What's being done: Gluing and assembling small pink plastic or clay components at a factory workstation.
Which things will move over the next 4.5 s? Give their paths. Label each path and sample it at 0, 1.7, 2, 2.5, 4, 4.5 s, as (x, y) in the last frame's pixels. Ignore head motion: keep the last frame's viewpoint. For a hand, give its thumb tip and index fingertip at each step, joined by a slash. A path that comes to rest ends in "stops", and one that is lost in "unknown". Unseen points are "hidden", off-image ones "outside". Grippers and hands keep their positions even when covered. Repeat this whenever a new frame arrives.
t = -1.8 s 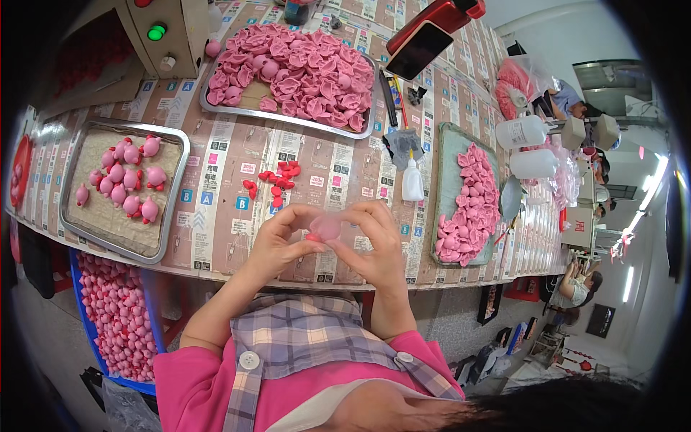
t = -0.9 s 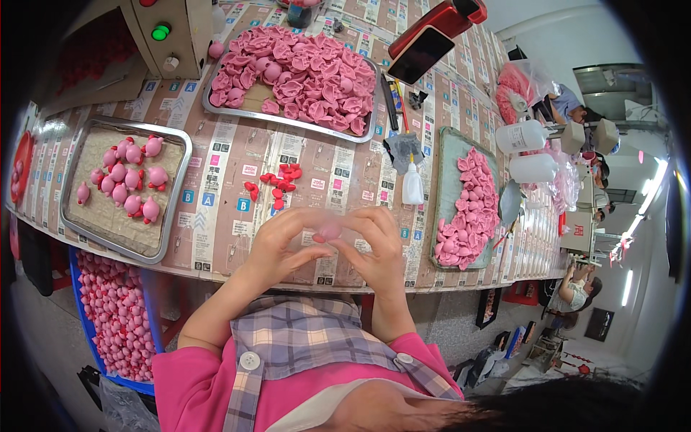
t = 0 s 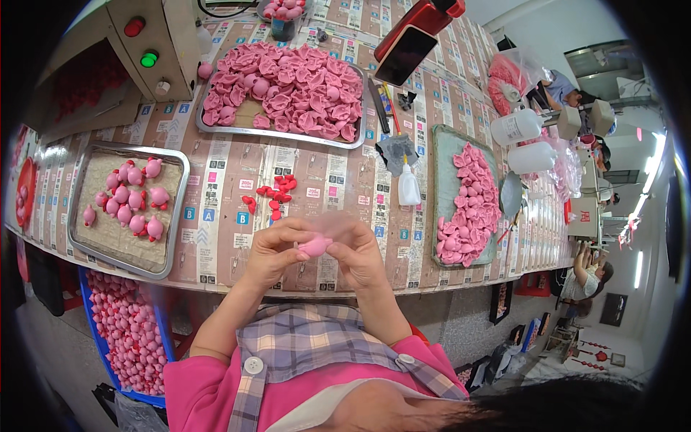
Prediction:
left hand: (307, 257)/(309, 237) (321, 251)/(313, 242) (312, 247)/(306, 238) (303, 239)/(297, 233) (302, 238)/(297, 231) (307, 248)/(300, 240)

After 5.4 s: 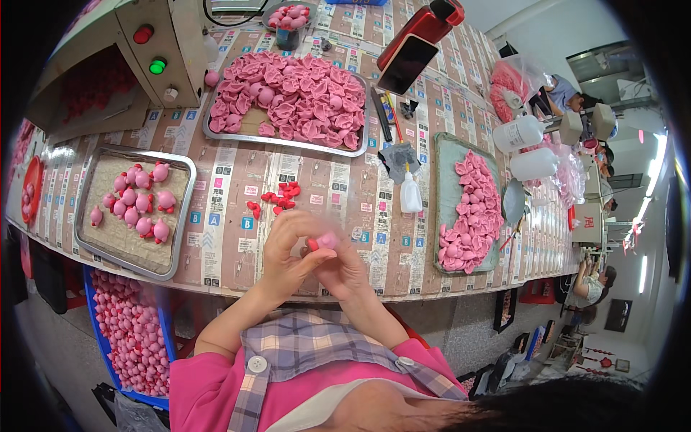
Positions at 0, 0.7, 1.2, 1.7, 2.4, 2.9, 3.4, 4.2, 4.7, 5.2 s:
round pink toy with red feet: (324, 242) (316, 230) (319, 237) (319, 247) (326, 249) stops
left hand: (335, 254)/(322, 230) (298, 225)/(314, 211) (316, 251)/(320, 221) (320, 257)/(321, 233) (328, 261)/(323, 242) stops
right hand: (336, 238)/(330, 230) (324, 244)/(336, 226) (325, 251)/(330, 231) (326, 260)/(329, 241) (328, 257)/(321, 230) (322, 256)/(322, 236) stops

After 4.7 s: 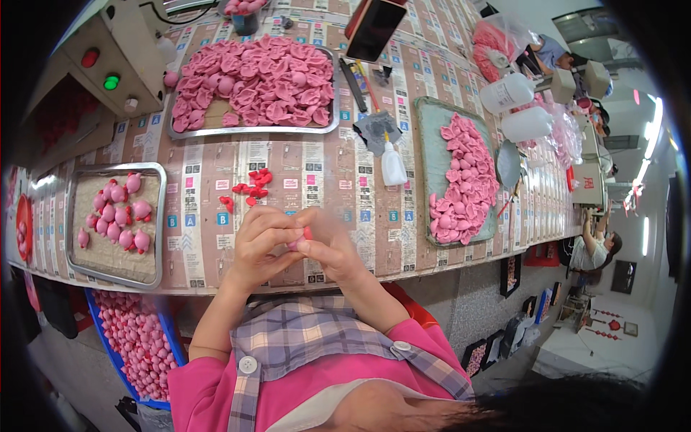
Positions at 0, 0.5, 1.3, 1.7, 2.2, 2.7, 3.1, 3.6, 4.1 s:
round pink toy with red feet: (298, 240) (301, 240) (115, 221) (121, 224) (130, 228) stops
pink plastic half shell: hidden hidden (439, 200) (354, 199) (289, 219) (294, 223) (294, 229) stops
left hand: (303, 248)/(296, 234) (306, 251)/(299, 232) (116, 217)/(107, 212) (162, 204)/(152, 187) (297, 235)/(288, 203) (304, 242)/(291, 204) (300, 244)/(293, 207) (303, 250)/(294, 208) (303, 252)/(294, 208)
right hand: (300, 245)/(298, 229) (298, 246)/(298, 226) (436, 201)/(441, 195) (371, 196)/(370, 185) (302, 220)/(296, 207) (303, 222)/(287, 210) (310, 220)/(287, 211) stops

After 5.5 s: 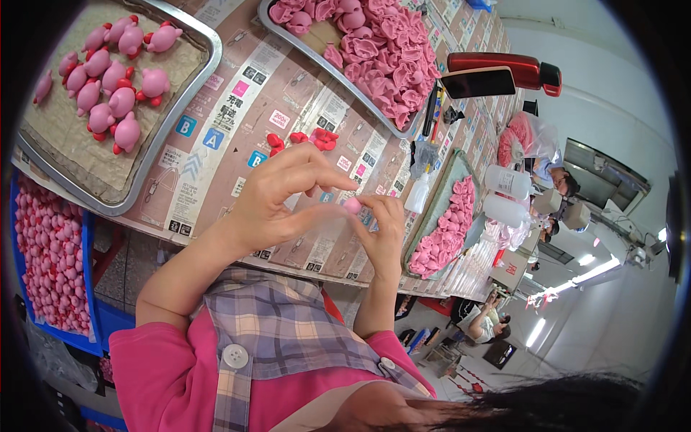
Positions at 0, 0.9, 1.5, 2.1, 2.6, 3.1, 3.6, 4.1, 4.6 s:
pink plastic half shell: (352, 205) (380, 226) (359, 203) (349, 192) (353, 195) (358, 199) (356, 211) (352, 215) hidden
red plastic feet piece: (275, 144) (275, 144) (275, 144) (273, 143) (326, 186) (375, 207) hidden hidden hidden
pink plastic half shell: (334, 56) (334, 56) (334, 56) (334, 56) (334, 56) (337, 59) (341, 62) (319, 197) (327, 202)
left hand: (341, 211)/(352, 185) (336, 209)/(349, 184) (287, 133)/(295, 99) (272, 155)/(271, 134) (320, 192)/(325, 172) (330, 53)/(329, 39) (349, 73)/(347, 61) (329, 203)/(328, 195) (330, 209)/(330, 196)
right hand: (355, 215)/(365, 200) (379, 238)/(380, 213) (355, 214)/(369, 200) (352, 209)/(367, 192) (329, 210)/(344, 193) (368, 210)/(377, 194) (356, 215)/(367, 201) (345, 211)/(352, 196) (342, 214)/(349, 192)

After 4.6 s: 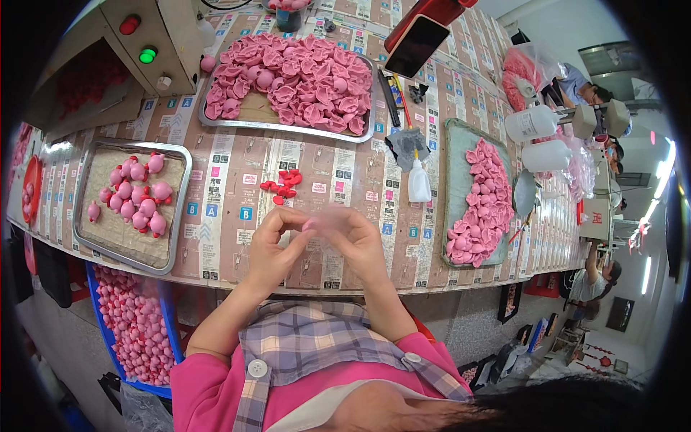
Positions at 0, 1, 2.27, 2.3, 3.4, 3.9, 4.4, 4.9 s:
small white glue bottle with yellow tip: (419, 183) (419, 183) (412, 216) (411, 218) (392, 244) (371, 255) (375, 256) (366, 253)
left hand: (311, 230)/(305, 220) (315, 245)/(312, 208) (306, 239)/(306, 206) (305, 239)/(306, 206) (309, 245)/(309, 211) (312, 248)/(312, 212) stops
right hand: (325, 231)/(325, 210) (323, 228)/(319, 220) (413, 224)/(424, 207) (414, 227)/(425, 208) (390, 262)/(410, 228) (357, 271)/(386, 239) (359, 273)/(389, 238) (347, 271)/(380, 236)

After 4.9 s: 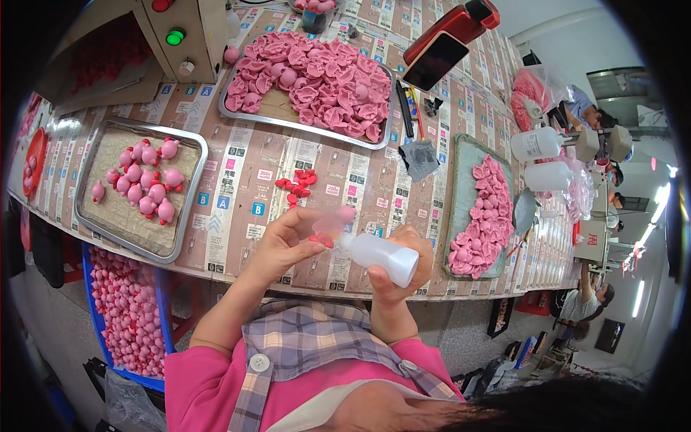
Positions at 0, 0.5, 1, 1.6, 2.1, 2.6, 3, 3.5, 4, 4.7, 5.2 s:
pink plastic half shell: (347, 214) (347, 214) (347, 214) (347, 214) (347, 214) (347, 214) (347, 214) (347, 214) (346, 213) (344, 228) (328, 231)
red plastic feet piece: (321, 239) (320, 238) (320, 239) (320, 235) (316, 234) (315, 233) (310, 230) (311, 230) (307, 230) (317, 236) (318, 242)
pink plastic half shell: (326, 227) (326, 227) (325, 226) (322, 223) (318, 222) (316, 221) (312, 217) (313, 217) (311, 217) (319, 223) (324, 233)
small white glue bottle with yellow tip: (381, 256) (387, 253) (392, 249) (404, 252) (404, 254) (391, 257) (446, 199) (429, 190) stops
left hand: (323, 246)/(327, 217) (323, 247)/(327, 217) (323, 247)/(326, 216) (323, 244)/(319, 211) (320, 243)/(316, 209) (318, 242)/(315, 208) (313, 239)/(309, 204) (316, 241)/(313, 204) (311, 238)/(307, 201) (319, 243)/(319, 211) (326, 252)/(324, 222)
right hand: (362, 272)/(394, 240) (373, 269)/(401, 239) (375, 257)/(403, 234) (388, 263)/(414, 240) (387, 266)/(414, 241) (374, 265)/(399, 242) (443, 203)/(454, 200) (431, 190)/(442, 186) (352, 225)/(358, 208) (345, 238)/(355, 213) (338, 246)/(343, 221)

